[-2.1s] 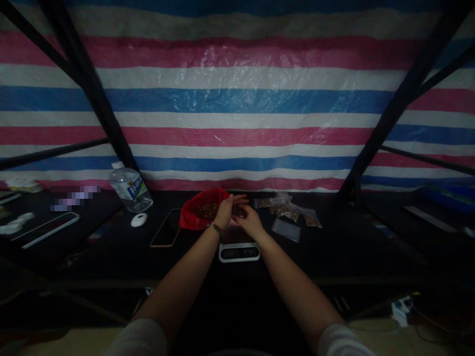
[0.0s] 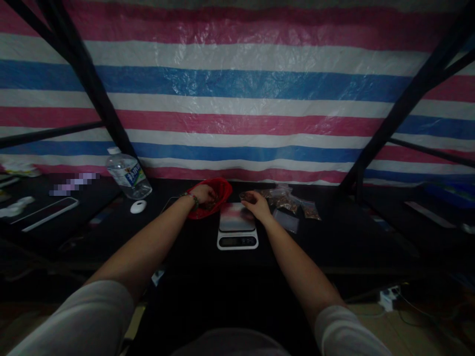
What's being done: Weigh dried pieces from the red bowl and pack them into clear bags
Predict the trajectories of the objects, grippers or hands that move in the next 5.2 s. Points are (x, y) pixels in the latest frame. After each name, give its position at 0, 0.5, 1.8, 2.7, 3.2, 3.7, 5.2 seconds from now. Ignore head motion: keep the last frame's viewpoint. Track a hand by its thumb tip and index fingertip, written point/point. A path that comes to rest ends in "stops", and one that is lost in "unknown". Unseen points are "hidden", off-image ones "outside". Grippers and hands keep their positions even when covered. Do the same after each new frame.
small metal cup: (249, 198) (246, 203) (246, 202) (244, 199) (246, 202) (240, 200) (238, 207)
left hand: (214, 202)/(216, 201) (239, 202)/(243, 201) (243, 200)/(251, 191) (239, 190)/(242, 184) (242, 200)/(242, 195) (232, 197)/(235, 194) (212, 200)/(214, 198)

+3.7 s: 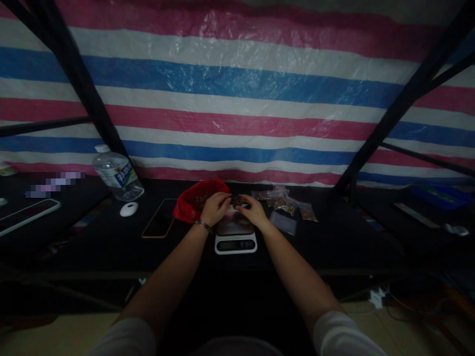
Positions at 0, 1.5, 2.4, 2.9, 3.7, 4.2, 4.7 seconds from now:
left hand: (230, 200)/(233, 197) (209, 202)/(211, 200) (207, 202)/(209, 199) (207, 198)/(208, 197) (232, 196)/(235, 194) (239, 207)/(242, 207) (237, 210)/(242, 204)
right hand: (237, 207)/(239, 195) (240, 208)/(239, 198) (247, 200)/(246, 192) (247, 200)/(246, 192) (241, 209)/(240, 196) (238, 214)/(236, 207) (238, 215)/(236, 204)

